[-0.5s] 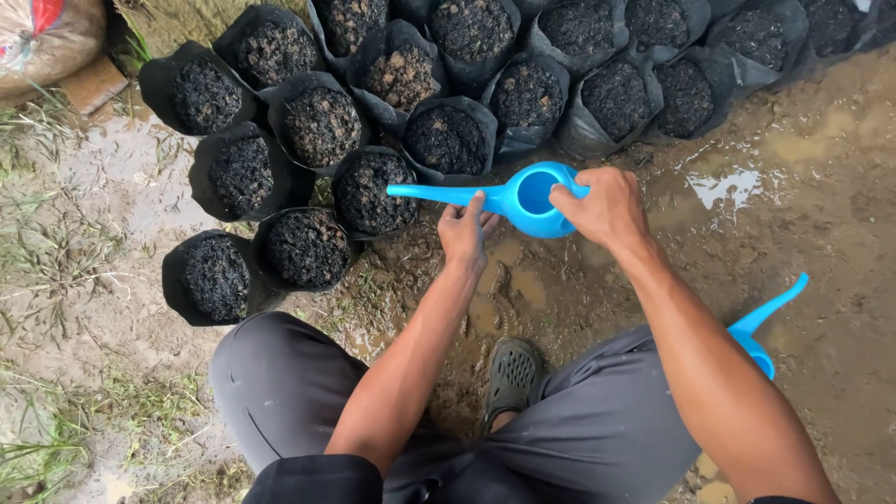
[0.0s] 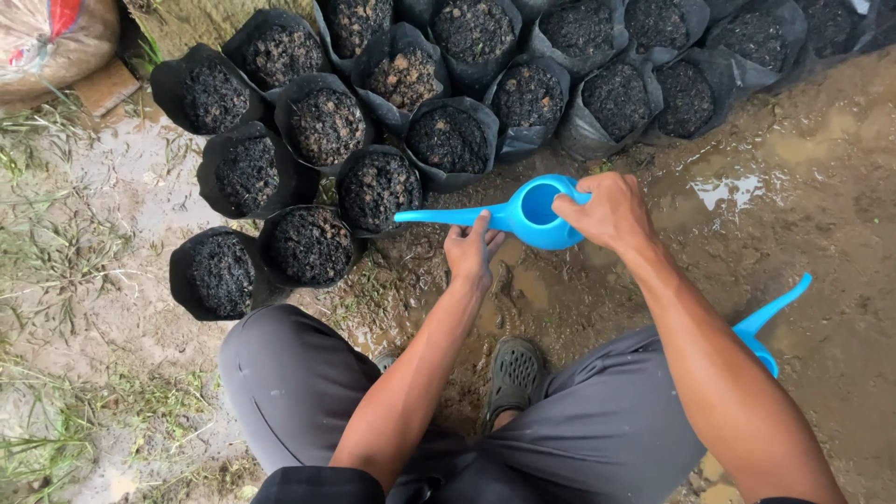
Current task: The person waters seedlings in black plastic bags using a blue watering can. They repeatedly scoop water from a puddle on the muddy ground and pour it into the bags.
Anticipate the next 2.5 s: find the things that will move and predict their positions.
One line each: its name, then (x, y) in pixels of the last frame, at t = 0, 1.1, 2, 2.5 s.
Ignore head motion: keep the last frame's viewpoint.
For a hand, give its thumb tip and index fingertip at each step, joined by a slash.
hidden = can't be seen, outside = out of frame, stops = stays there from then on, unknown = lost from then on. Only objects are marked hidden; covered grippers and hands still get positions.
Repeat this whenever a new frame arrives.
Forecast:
blue watering can: (533, 213) (505, 181) (496, 202) (528, 214)
left hand: (487, 210)/(478, 220) (457, 172)/(451, 182) (449, 197)/(442, 206) (480, 209)/(472, 218)
right hand: (565, 199)/(599, 212) (536, 170)/(565, 190) (522, 184)/(552, 204) (560, 202)/(593, 215)

